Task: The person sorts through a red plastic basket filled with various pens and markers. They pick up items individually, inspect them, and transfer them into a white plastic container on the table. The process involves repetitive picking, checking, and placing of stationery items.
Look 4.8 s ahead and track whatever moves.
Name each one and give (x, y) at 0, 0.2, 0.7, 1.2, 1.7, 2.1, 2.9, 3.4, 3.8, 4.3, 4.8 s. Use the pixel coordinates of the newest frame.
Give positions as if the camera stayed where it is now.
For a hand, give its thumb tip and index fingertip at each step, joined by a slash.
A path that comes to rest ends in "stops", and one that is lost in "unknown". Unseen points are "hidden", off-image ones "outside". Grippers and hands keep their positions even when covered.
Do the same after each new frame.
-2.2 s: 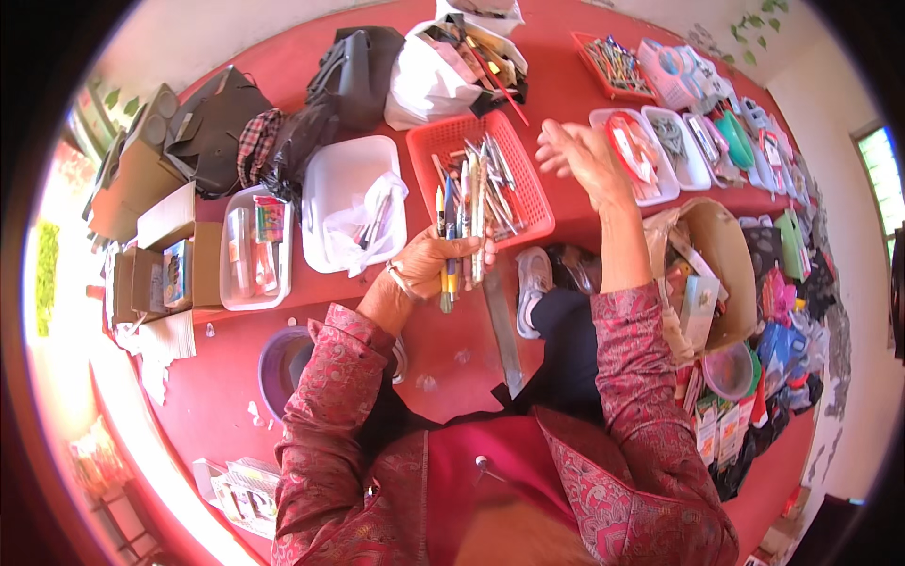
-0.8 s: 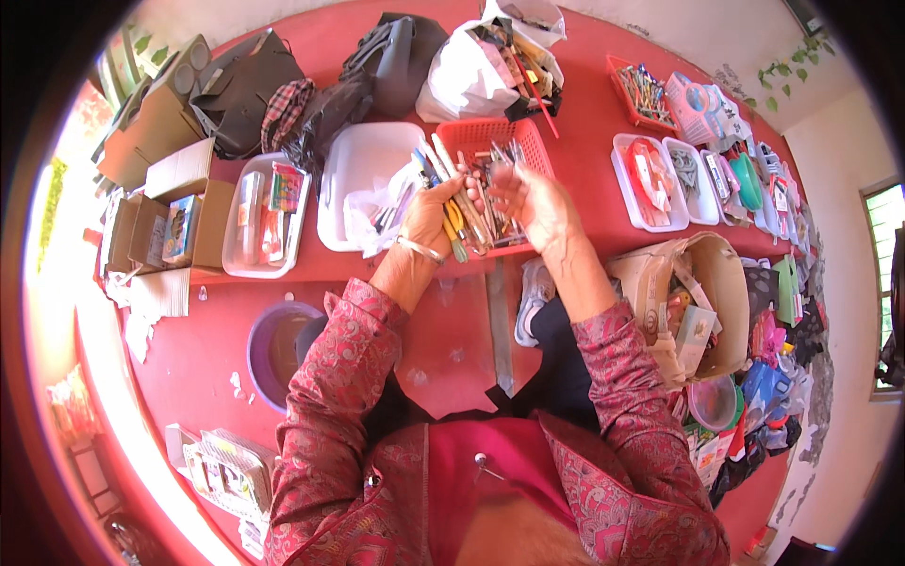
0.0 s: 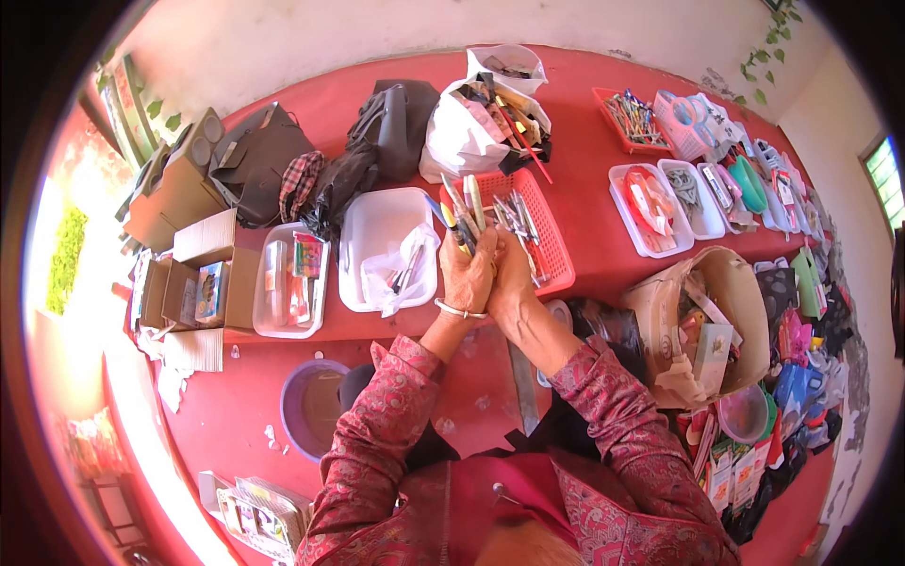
bunch of assorted colored pens: (464, 224) (464, 223) (504, 261) (494, 278) (513, 229) (499, 219) (388, 246) (406, 268) (395, 277) (402, 261) (402, 261)
left hand: (490, 231)/(490, 227) (485, 232)/(490, 231) (522, 284)/(525, 280) (516, 276)/(519, 290) (389, 250)/(392, 247) (367, 277)/(367, 262) (379, 287)/(361, 246) (381, 289)/(362, 242) (371, 284)/(358, 242) (359, 270)/(361, 246) (366, 259)/(366, 249)
right hand: (499, 226)/(472, 221) (497, 229)/(475, 227) (485, 251)/(483, 255) (495, 254)/(476, 275) (514, 194)/(512, 212) (503, 179)/(505, 201) (372, 243)/(375, 248) (392, 256)/(394, 258) (390, 262)/(398, 258) (427, 248)/(428, 251) (469, 198)/(474, 211)

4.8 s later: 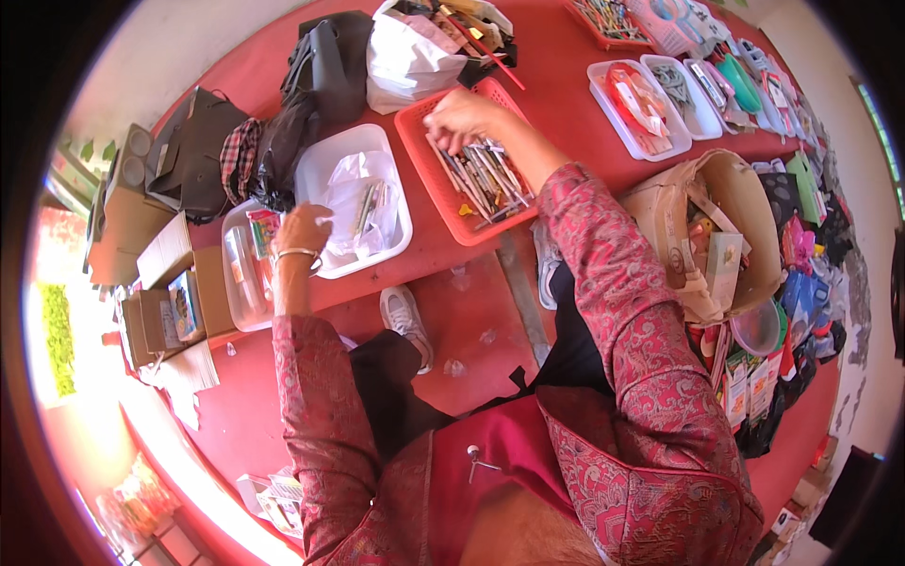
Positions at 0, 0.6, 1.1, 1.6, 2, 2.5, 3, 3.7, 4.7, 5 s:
white marker pen: hidden hidden hidden (471, 126) (474, 137) (473, 127) (470, 144) (513, 171) (490, 196) (493, 197)
dark blue and white pen: hidden hidden hidden hidden hidden (489, 159) (460, 174) (458, 190) (464, 190) (466, 190)
left hand: (325, 223)/(323, 211) (469, 282)/(472, 275) (473, 280)/(474, 278) (474, 278)/(477, 269) (473, 288)/(473, 285) (476, 251)/(476, 250) (458, 168)/(474, 162) (425, 169)/(463, 145) (459, 181)/(477, 180) (456, 183)/(483, 180)
right hand: (427, 124)/(437, 137) (466, 174)/(469, 171) (441, 175)/(443, 177) (481, 138)/(484, 142) (485, 155)/(487, 148) (482, 145)/(481, 149) (466, 184)/(473, 192) (501, 182)/(506, 201) (469, 200)/(476, 207) (465, 205)/(472, 200)

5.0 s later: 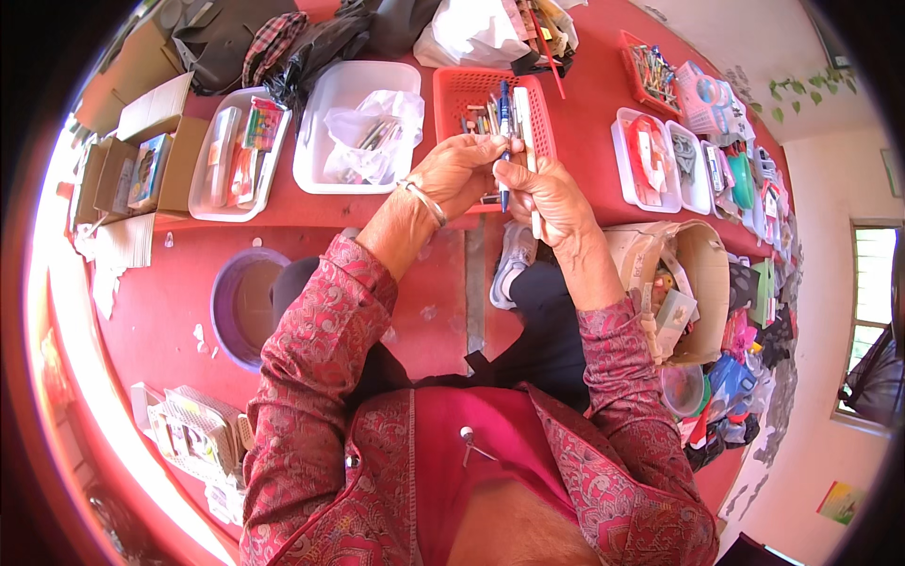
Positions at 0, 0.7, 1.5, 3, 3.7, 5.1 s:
white marker pen: (530, 160) (524, 163) (581, 116) (553, 126) (566, 110) (515, 159)
dark blue and white pen: (505, 146) (502, 142) (521, 172) (509, 181) (510, 167) (508, 153)
left hand: (497, 137)/(519, 146) (499, 150)/(512, 149) (521, 171)/(533, 180) (514, 162)/(526, 176) (507, 159)/(520, 167) (452, 135)/(464, 125)
right hand: (504, 155)/(508, 156) (488, 177)/(491, 182) (557, 107)/(533, 105) (533, 116)/(526, 116) (565, 104)/(523, 124) (510, 137)/(507, 150)

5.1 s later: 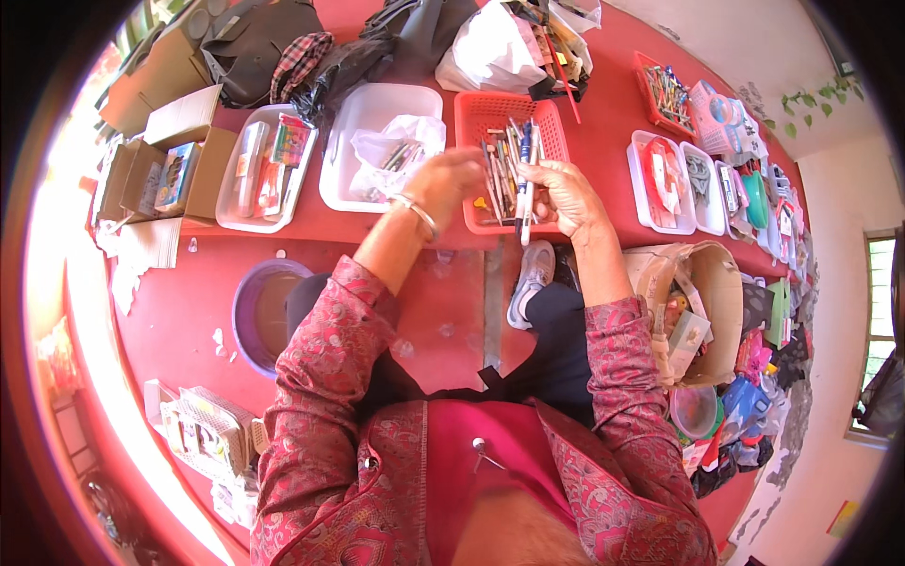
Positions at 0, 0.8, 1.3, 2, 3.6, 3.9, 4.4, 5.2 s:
bunch of white and silver pens: hidden hidden hidden hidden hidden hidden (490, 166) (514, 168)
left hand: (471, 161)/(482, 151) (350, 212)/(355, 204) (353, 205)/(357, 197) (391, 87)/(450, 84) (476, 290)/(476, 283) (477, 293)/(475, 285) stops
right hand: (525, 164)/(523, 176) (395, 148)/(399, 154) (399, 140)/(406, 156) (551, 79)/(485, 70) (501, 189)/(507, 184) (507, 171)/(511, 176) (490, 180)/(495, 181) (505, 193)/(515, 189)

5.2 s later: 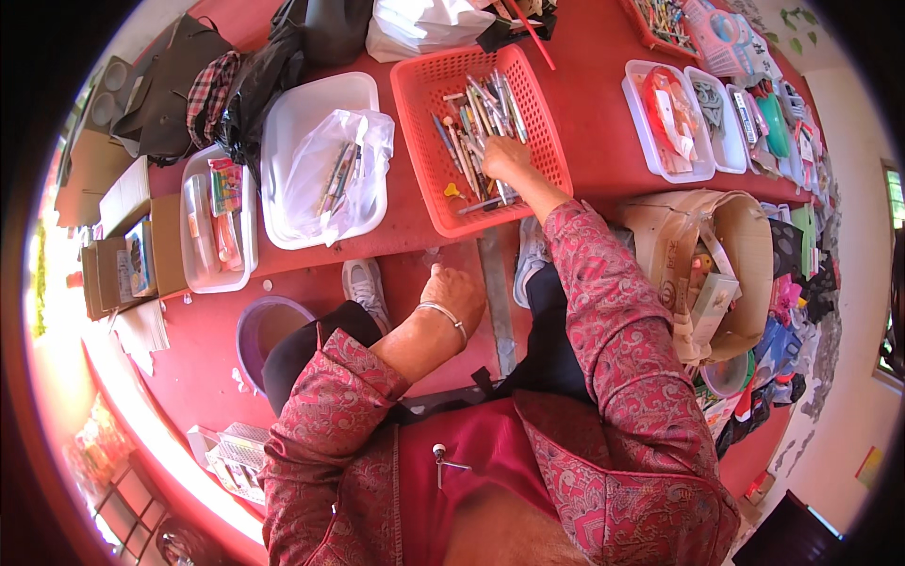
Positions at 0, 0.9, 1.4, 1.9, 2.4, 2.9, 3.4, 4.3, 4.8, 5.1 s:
bunch of white and silver pens: (488, 134) (504, 131) (503, 130) (505, 124) (481, 112) (529, 137) (516, 124) (513, 222) (520, 187) (540, 163)
light blue grip pen: hidden hidden hidden hidden hidden hidden hidden (426, 184) (469, 260) (474, 200)
left hand: (469, 310)/(464, 294) (468, 309)/(469, 296) (468, 309)/(466, 296) (471, 312)/(464, 294) (463, 313)/(461, 299) (468, 315)/(468, 301) (470, 275)/(475, 263) (418, 161)/(436, 156) (468, 200)/(490, 223) (467, 211)/(478, 231)
right hand: (483, 167)/(495, 157) (494, 119)/(490, 133) (494, 118)/(492, 129) (514, 120)/(522, 124) (478, 130)/(493, 124) (511, 149)/(518, 154) (503, 131)/(508, 138) (470, 215)/(469, 209) (479, 193)/(483, 203) (508, 159)/(508, 154)

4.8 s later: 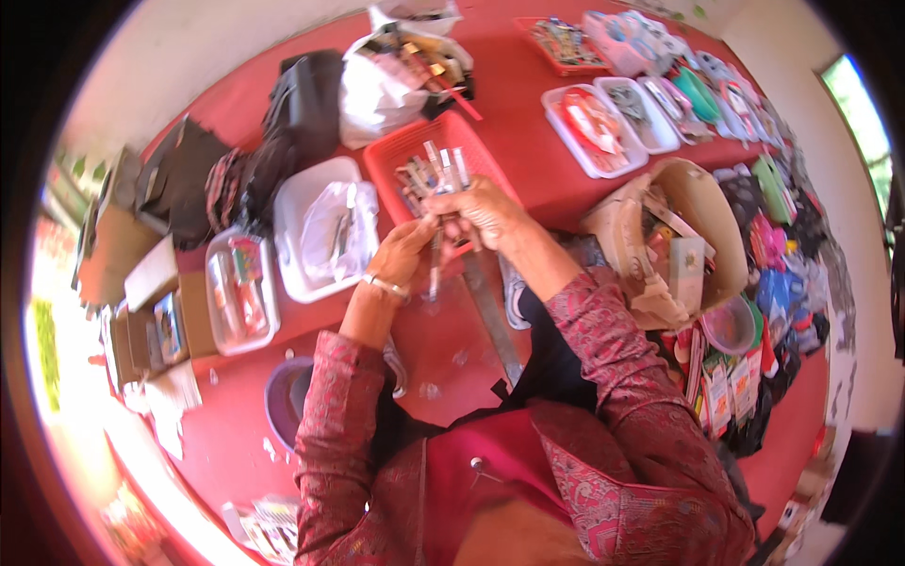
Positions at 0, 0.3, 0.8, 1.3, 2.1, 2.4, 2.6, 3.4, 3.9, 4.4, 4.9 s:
bunch of white and silver pens: (455, 191) (468, 175) (425, 233) (452, 197) (426, 254) (418, 241) (417, 254) (420, 222) (423, 231) (426, 232) (436, 210)
light blue grip pen: (437, 252) (432, 212) (402, 239) (427, 207) (413, 262) (403, 243) (405, 241) (414, 233) (409, 235) (414, 239) (433, 218)
left hand: (427, 213)/(447, 227) (428, 219)/(441, 235) (416, 237)/(420, 256) (357, 207)/(384, 207) (397, 226)/(433, 226) (365, 200)/(403, 183) (377, 199)/(398, 192) (429, 247)/(439, 245) (434, 241)/(452, 246) (436, 241)/(458, 248) (396, 214)/(454, 236)
right hand: (429, 200)/(436, 209) (444, 177)/(446, 177) (429, 235)/(433, 230) (422, 209)/(428, 221) (404, 251)/(402, 271) (403, 240)/(401, 252) (396, 258)/(398, 264) (401, 223)/(401, 227) (409, 211)/(399, 221) (408, 224)/(412, 233) (413, 186)/(419, 194)

